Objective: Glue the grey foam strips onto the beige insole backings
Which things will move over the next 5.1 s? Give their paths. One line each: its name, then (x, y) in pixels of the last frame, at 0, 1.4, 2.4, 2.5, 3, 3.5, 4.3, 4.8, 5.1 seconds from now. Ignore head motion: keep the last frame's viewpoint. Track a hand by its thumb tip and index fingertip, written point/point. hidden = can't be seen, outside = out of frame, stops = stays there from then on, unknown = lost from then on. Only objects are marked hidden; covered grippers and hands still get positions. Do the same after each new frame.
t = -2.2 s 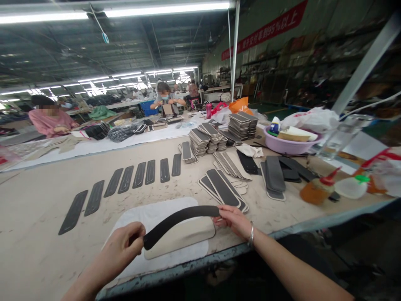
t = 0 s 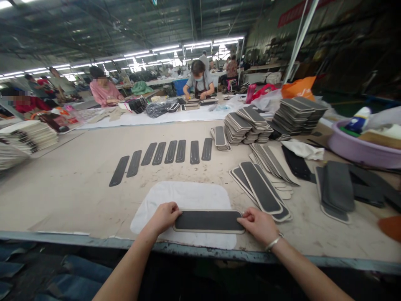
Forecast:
left hand: (181, 211)/(178, 216) (176, 217)/(173, 214) (174, 218)/(174, 214) (173, 218)/(174, 214) (172, 219)/(174, 214) (174, 218)/(174, 214) (174, 217)/(174, 214) (174, 211)/(176, 206) (189, 233)/(191, 212)
right hand: (240, 218)/(244, 220) (240, 219)/(242, 219) (239, 219)/(242, 220) (239, 219)/(242, 221) (239, 219)/(241, 221) (239, 219)/(241, 220) (212, 244)/(217, 215) (227, 240)/(231, 216) (235, 230)/(229, 215)

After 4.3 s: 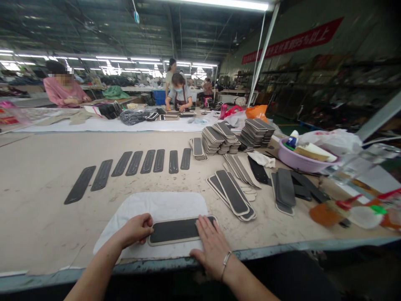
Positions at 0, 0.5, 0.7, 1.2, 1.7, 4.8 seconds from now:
grey foam strip: (182, 230) (185, 227) (188, 229) (191, 228) (186, 228) (223, 191)
beige insole backing: (182, 240) (185, 237) (189, 238) (195, 236) (186, 237) (219, 197)
left hand: (151, 231)/(150, 227) (151, 224)/(153, 218) (166, 246)/(169, 223) (161, 239)/(170, 225) (170, 246)/(170, 224) (155, 236)/(162, 221)
right hand: (190, 253)/(195, 222) (205, 246)/(208, 222) (212, 235)/(206, 222) (169, 237)/(165, 225) (205, 246)/(206, 219) unknown

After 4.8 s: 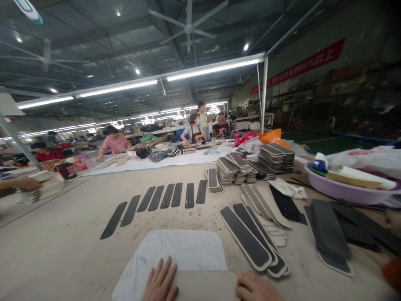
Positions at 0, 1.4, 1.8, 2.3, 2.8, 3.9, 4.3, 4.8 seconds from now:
grey foam strip: (190, 195) (193, 193) (193, 194) (192, 192) (198, 205) (198, 284) (201, 286) (202, 286)
beige insole backing: (204, 286) (203, 279) (203, 279) (203, 279) (203, 279) (199, 300) outside outside
left hand: (170, 284)/(177, 264) (192, 206)/(191, 208) (189, 206)/(187, 207) (193, 205)/(192, 208) (188, 209)/(187, 211) (166, 271)/(162, 281) stops

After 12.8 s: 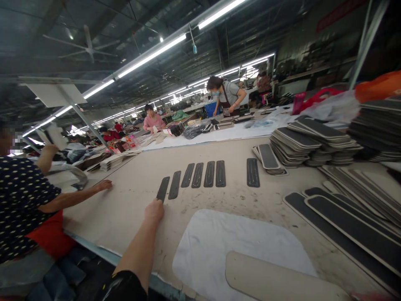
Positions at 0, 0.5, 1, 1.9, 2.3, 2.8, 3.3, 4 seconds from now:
grey foam strip: (162, 190) (191, 220) outside (275, 281) (280, 282) (279, 282) (276, 280) (281, 284)
beige insole backing: (282, 282) (282, 282) (282, 282) outside outside outside (280, 300) outside

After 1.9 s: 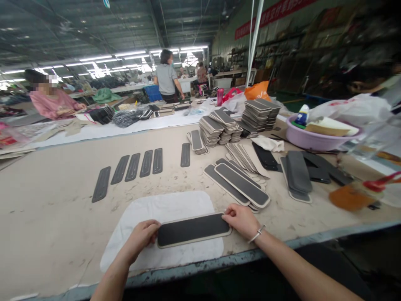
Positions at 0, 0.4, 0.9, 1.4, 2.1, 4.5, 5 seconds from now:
grey foam strip: (193, 229) (196, 228) (196, 228) (195, 228) (197, 229) (205, 207) (235, 194)
beige insole backing: (194, 240) (196, 240) (197, 240) (195, 239) (198, 241) (205, 216) (230, 200)
right hand: (225, 216)/(226, 216) (225, 216)/(226, 217) (226, 217)/(226, 217) (227, 217)/(226, 217) (226, 217)/(227, 219) (231, 202)/(231, 203) (266, 180)/(266, 169)

